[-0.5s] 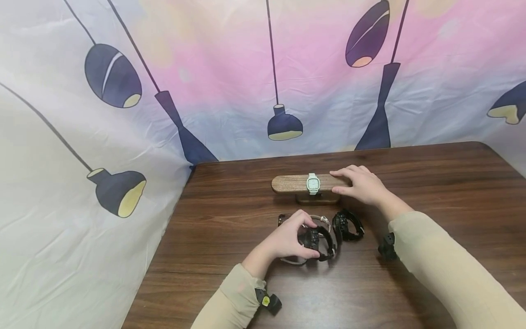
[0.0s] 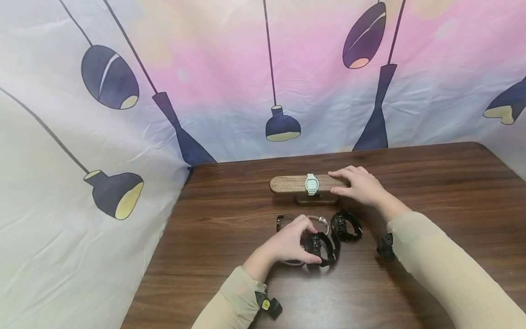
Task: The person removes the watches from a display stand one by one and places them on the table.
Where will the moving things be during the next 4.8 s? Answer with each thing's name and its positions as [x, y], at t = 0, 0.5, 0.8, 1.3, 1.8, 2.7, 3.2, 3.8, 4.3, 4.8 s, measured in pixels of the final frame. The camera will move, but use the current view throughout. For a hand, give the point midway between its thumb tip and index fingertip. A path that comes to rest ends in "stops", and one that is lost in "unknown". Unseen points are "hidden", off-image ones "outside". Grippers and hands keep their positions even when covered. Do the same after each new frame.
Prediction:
left hand: [312, 248] [313, 251] [312, 252] [312, 252] [310, 252] [304, 238] [296, 223] [295, 202] [294, 190] [293, 187]

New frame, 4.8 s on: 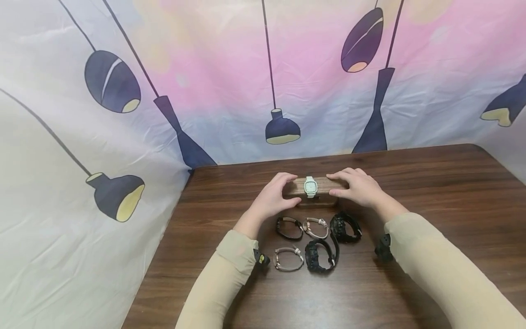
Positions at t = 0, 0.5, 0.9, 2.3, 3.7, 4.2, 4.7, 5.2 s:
mint green digital watch: [311, 187] [311, 187] [311, 188] [306, 189] [294, 188] [294, 188] [294, 188] [290, 188]
left hand: [292, 189] [298, 186] [306, 188] [304, 189] [290, 189] stops

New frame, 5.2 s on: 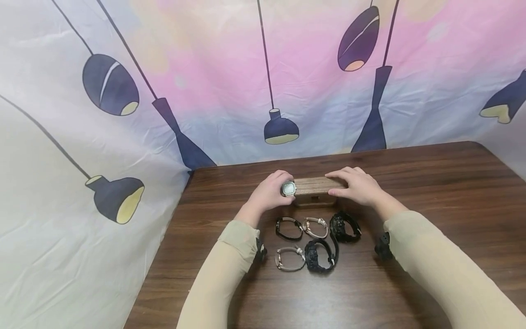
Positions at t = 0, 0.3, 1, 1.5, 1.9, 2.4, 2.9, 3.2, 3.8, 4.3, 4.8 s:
mint green digital watch: [288, 188] [286, 189] [280, 190] [276, 190] [276, 190] [274, 190] [270, 191] [267, 191] [262, 193] [259, 194] [261, 198]
left hand: [288, 190] [285, 190] [278, 191] [275, 191] [275, 190] [274, 191] [269, 190] [268, 190] [260, 192] [256, 192] [255, 196]

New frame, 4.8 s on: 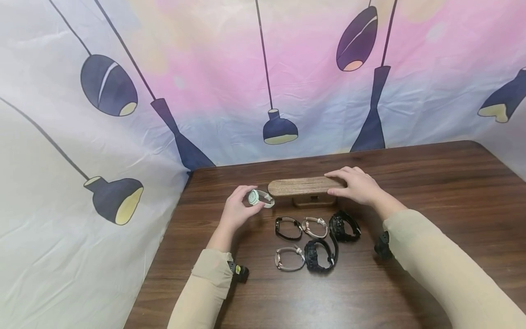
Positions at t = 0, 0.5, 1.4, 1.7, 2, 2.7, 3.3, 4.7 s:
mint green digital watch: [261, 198] [260, 202] [275, 202] [283, 203] [289, 206] [303, 210] [311, 210] [334, 222]
left hand: [254, 196] [251, 200] [264, 200] [271, 202] [277, 206] [291, 209] [297, 212] [320, 223]

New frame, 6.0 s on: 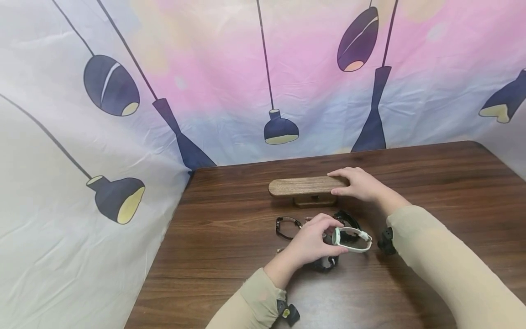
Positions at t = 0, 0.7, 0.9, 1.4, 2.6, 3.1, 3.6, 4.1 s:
mint green digital watch: [353, 239] [365, 243] [362, 243] [360, 242] [357, 250] [363, 254] stops
left hand: [340, 241] [353, 245] [350, 245] [348, 242] [349, 249] [347, 257] stops

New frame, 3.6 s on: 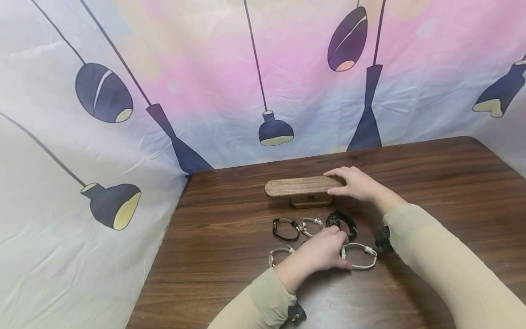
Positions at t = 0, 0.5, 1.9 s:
left hand: [343, 259] [343, 258] [345, 248]

